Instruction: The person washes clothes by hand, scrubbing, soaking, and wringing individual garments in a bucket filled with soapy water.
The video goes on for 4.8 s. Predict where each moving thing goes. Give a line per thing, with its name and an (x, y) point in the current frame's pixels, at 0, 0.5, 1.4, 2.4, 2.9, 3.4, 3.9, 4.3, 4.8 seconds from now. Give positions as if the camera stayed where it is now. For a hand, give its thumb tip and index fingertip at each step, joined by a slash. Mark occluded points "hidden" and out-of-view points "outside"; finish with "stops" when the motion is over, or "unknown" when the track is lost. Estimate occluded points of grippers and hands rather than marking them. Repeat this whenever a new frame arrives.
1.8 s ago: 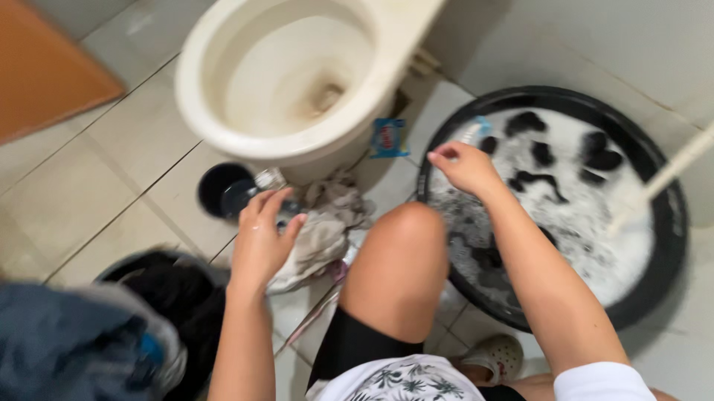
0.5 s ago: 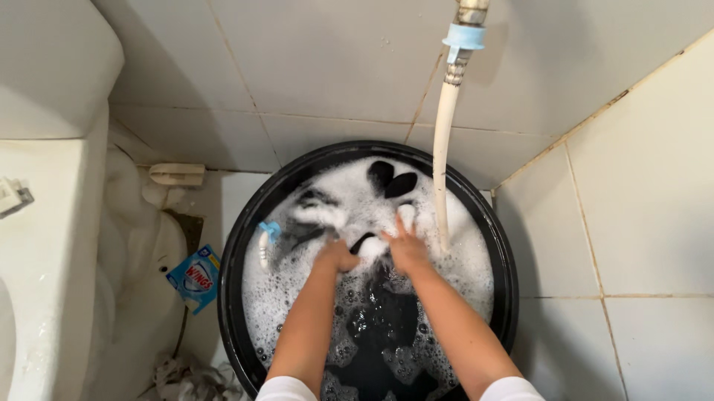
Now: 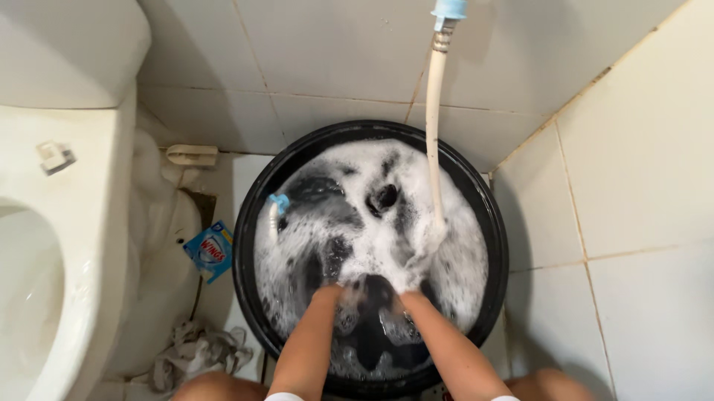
black sock: hidden (377, 307) (360, 282) (354, 280) (368, 305) (378, 284) (386, 289) (359, 289) (372, 285)
left hand: (365, 299)/(353, 279) (368, 311)/(339, 289) (363, 289)/(347, 279) (325, 268)/(332, 247) (372, 317)/(366, 295) (371, 282)/(361, 276) (373, 288)/(376, 281) (346, 286)/(341, 275) (353, 291)/(351, 284)
right hand: (393, 284)/(381, 247) (392, 316)/(401, 280) (381, 306)/(382, 284) (389, 292)/(399, 278) (376, 304)/(378, 308) (401, 271)/(394, 273) (395, 289)/(402, 279) (374, 295)/(366, 285) (384, 296)/(382, 278)

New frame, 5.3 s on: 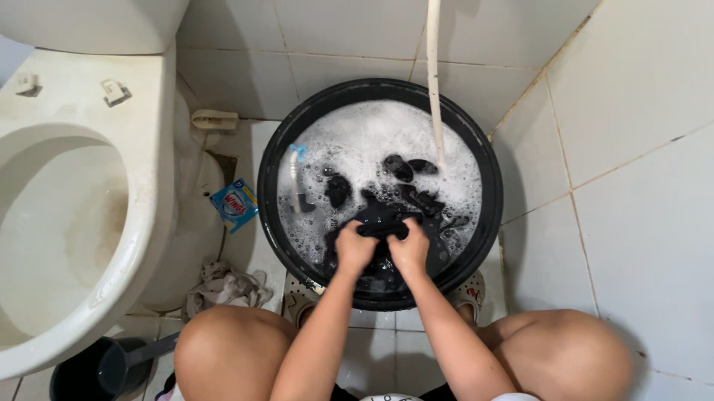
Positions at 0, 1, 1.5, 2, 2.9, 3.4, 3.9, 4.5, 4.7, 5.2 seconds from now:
black sock: (382, 231) (377, 235) (374, 239) (391, 240) (382, 230) (382, 237) (373, 239) (382, 217) (391, 226) (410, 224)
left hand: (371, 236)/(366, 227) (361, 234)/(357, 223) (357, 233)/(357, 226) (383, 245)/(388, 234) (378, 226)/(374, 214) (363, 226)/(381, 219) (360, 229)/(379, 225) (350, 222)/(349, 221) (348, 227)/(343, 222) (350, 235)/(348, 222)
right hand: (391, 235)/(399, 224) (386, 237)/(387, 228) (387, 236)/(374, 235) (398, 211)/(390, 221) (397, 215)/(391, 215) (401, 217)/(398, 217) (391, 241)/(385, 227) (446, 208)/(438, 204) (458, 209)/(449, 206) (483, 197)/(473, 192)

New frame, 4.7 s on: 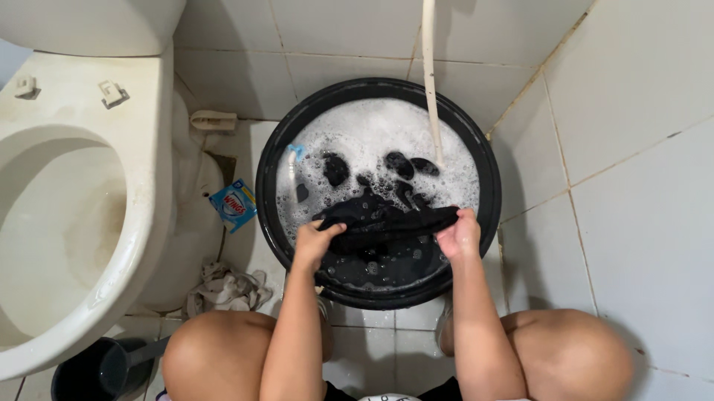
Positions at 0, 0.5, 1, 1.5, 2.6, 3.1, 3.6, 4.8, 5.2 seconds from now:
black sock: (388, 226) (407, 225) (401, 221) (377, 264) (384, 259) (391, 230) (407, 216) (375, 269) (384, 234)
left hand: (345, 227)/(340, 222) (347, 236)/(345, 222) (315, 217)/(322, 220) (356, 262)/(358, 250) (361, 269)/(370, 254) (387, 228)/(407, 194) (407, 202)/(378, 174) (372, 257)/(365, 252) (380, 249)/(385, 212)
right hand: (455, 208)/(446, 205) (480, 195)/(469, 190) (496, 193)/(490, 199) (390, 273)/(388, 249) (390, 257)/(404, 242) (403, 230)/(396, 235) (428, 200)/(396, 198) (382, 253)/(392, 241) (391, 237)/(402, 242)

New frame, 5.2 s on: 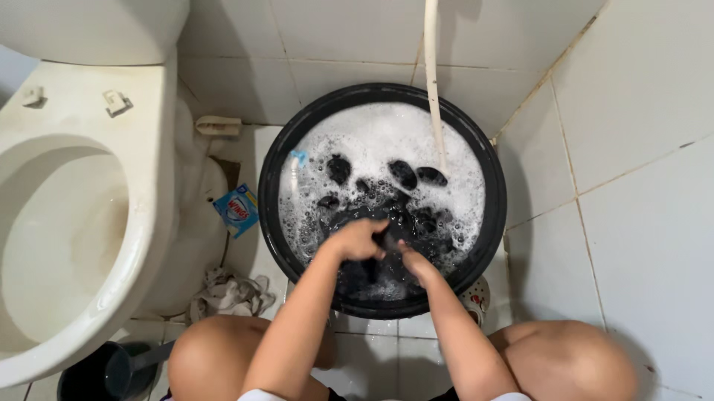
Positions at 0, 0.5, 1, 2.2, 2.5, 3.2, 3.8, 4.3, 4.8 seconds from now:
black sock: (387, 241) (402, 205) (398, 221) (223, 225) (145, 346) (171, 398) (171, 398) hidden hidden
black sock: hidden hidden hidden hidden hidden hidden (379, 259) (384, 239) (361, 245)
left hand: (382, 257)/(387, 220) (392, 189)/(387, 158) (408, 202)/(396, 205) (122, 250)/(101, 246) outside (240, 279)/(217, 247) (375, 265)/(363, 246) (372, 235)/(380, 216) (337, 244)/(333, 229)
right hand: (395, 244)/(405, 249) (433, 194)/(399, 185) (413, 199)/(392, 200) (283, 197)/(276, 169) (180, 283)/(175, 262) (326, 211)/(327, 198) (395, 250)/(396, 244) (415, 228)/(392, 233) (397, 256)/(413, 248)

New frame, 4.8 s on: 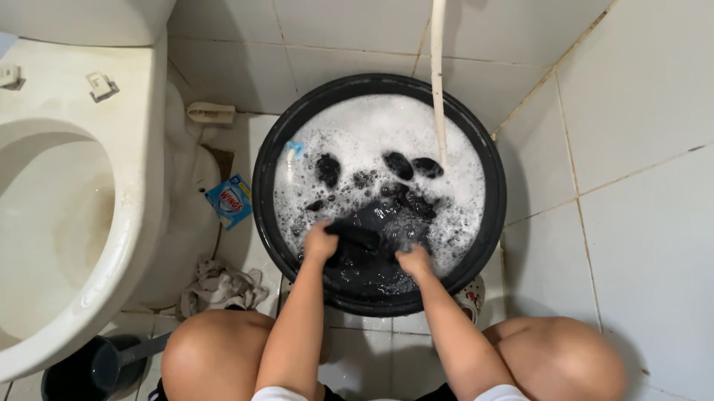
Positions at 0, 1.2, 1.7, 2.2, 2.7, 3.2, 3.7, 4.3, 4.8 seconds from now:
black sock: (357, 236) (378, 249) (380, 234) (381, 229) (381, 237) (372, 236) (371, 240) (386, 240) (395, 248)
left hand: (333, 236)/(330, 219) (376, 248)/(369, 247) (371, 235)/(372, 232) (383, 238)/(372, 231) (373, 244)/(371, 230) (355, 241)/(351, 224) (358, 242)/(358, 233) (375, 247)/(381, 234) (387, 258)/(397, 247)
right hand: (393, 249)/(409, 240) (381, 252)/(385, 242) (407, 219)/(398, 221) (393, 233)/(401, 224) (380, 243)/(385, 233) (373, 246)/(369, 240) (377, 249)/(377, 238) (394, 217)/(384, 228) (388, 217)/(387, 230)

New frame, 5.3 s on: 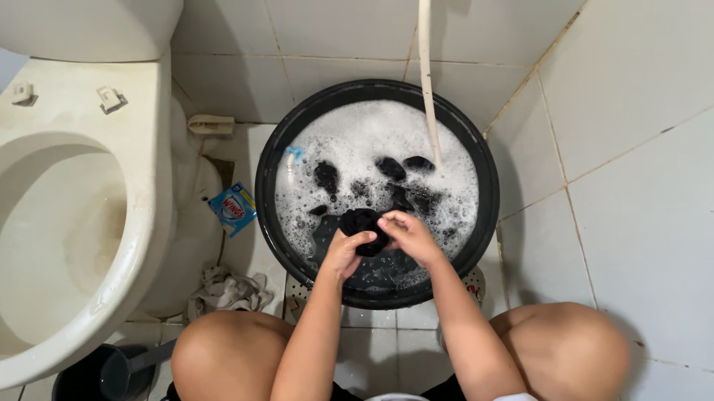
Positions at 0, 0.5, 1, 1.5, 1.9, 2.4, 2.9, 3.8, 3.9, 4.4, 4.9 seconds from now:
black sock: (364, 229) (381, 234) (363, 224) (367, 228) (384, 229) (409, 229) (380, 236) (387, 233) (387, 231) (385, 229) (378, 266)
left hand: (375, 235)/(375, 217) (373, 244)/(380, 231) (366, 239)/(370, 219) (367, 248)/(375, 229) (361, 239)/(345, 241) (335, 246)/(336, 239) (345, 228)/(335, 240) (406, 224)/(398, 217) (400, 212)/(369, 206) (394, 217)/(384, 222) (372, 255)/(364, 255)
right hand: (390, 215)/(384, 220) (405, 205)/(393, 208) (390, 226)/(384, 228) (399, 213)/(397, 210) (433, 208)/(421, 210) (502, 196)/(488, 195) (413, 228)/(424, 216) (391, 219)/(380, 211) (409, 207)/(381, 204) (395, 217)/(373, 219) (382, 255)/(379, 234)

